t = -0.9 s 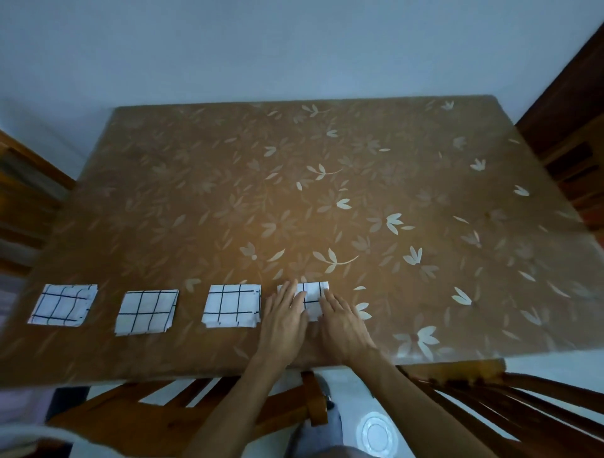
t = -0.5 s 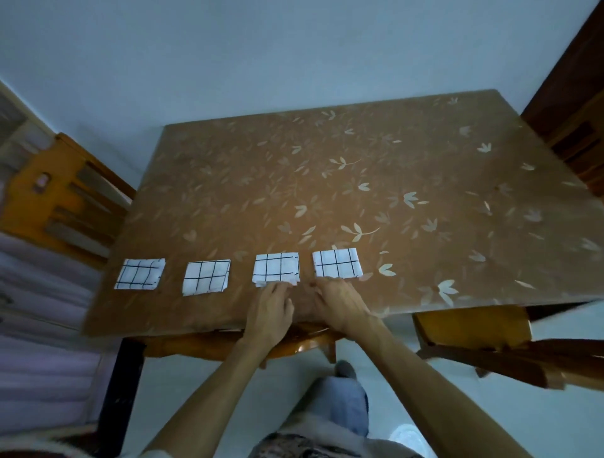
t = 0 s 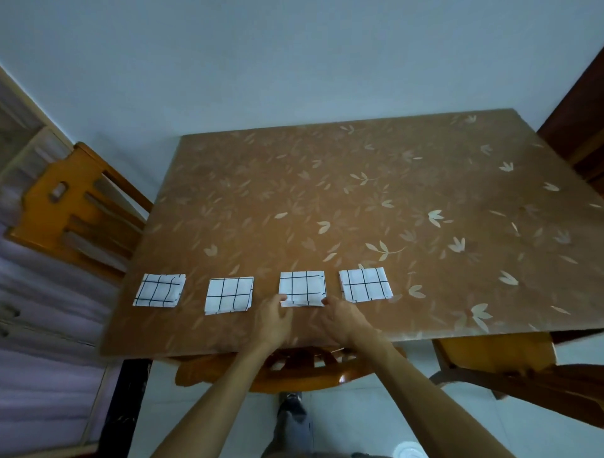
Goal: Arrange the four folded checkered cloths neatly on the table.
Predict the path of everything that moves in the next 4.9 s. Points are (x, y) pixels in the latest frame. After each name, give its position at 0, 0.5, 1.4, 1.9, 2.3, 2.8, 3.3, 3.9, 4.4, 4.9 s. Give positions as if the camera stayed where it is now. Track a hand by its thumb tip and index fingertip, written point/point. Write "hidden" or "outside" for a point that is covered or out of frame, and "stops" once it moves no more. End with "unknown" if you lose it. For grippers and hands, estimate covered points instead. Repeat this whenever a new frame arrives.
folded white checkered cloth: (229, 295) (229, 295) (229, 293) (248, 292) stops
folded white checkered cloth: (160, 290) (160, 290) (160, 290) (160, 290) (159, 288) (192, 300) (194, 299) stops
left hand: (289, 307)/(286, 295) (294, 297)/(295, 289) (219, 302)/(217, 294) (232, 300)/(231, 291) (180, 291)/(162, 280) (185, 312)/(187, 291) (199, 310)/(184, 296) (207, 311)/(206, 294) (203, 313)/(197, 290) (204, 305)/(200, 288)
right hand: (322, 312)/(323, 300) (325, 300)/(325, 294) (244, 300)/(247, 291) (262, 298)/(265, 287) (216, 294)/(219, 290) (202, 302)/(202, 290) (199, 320)/(200, 295) (181, 326)/(201, 306) (182, 325)/(195, 287) (186, 322)/(202, 283)

